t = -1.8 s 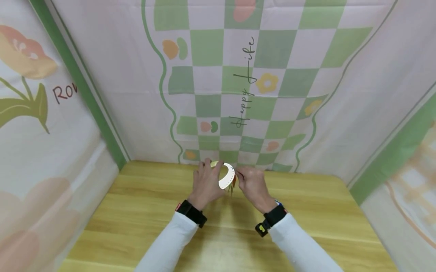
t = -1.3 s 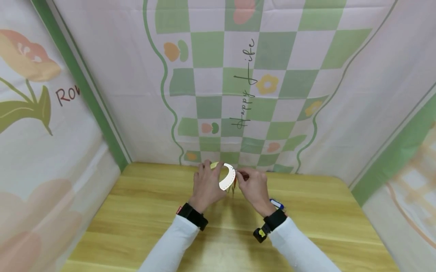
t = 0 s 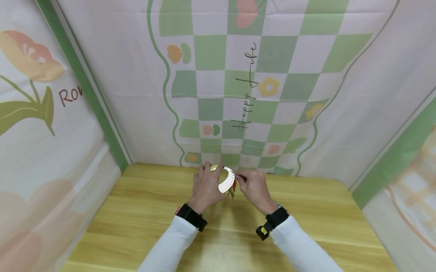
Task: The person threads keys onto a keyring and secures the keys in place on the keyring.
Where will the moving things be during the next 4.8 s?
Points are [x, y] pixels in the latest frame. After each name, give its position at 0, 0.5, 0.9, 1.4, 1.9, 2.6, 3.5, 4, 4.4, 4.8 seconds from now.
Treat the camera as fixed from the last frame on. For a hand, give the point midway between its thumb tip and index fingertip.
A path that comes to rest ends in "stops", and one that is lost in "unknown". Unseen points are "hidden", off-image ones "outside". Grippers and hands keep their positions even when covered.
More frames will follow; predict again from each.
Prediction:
key with yellow tag: hidden hidden hidden hidden hidden [275, 212] [279, 200] [264, 190] [245, 191] [237, 193]
right hand: [244, 176] [245, 175] [246, 176] [245, 176] [253, 177] [283, 196] [288, 191] [274, 178] [256, 184] [248, 184]

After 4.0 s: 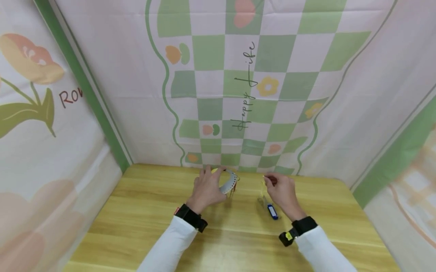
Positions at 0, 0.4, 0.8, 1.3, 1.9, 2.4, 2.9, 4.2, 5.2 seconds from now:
key with yellow tag: [264, 190] [245, 190] [237, 193] [236, 193] [235, 192] [237, 194] [235, 193] stops
right hand: [274, 177] [256, 183] [248, 184] [247, 183] stops

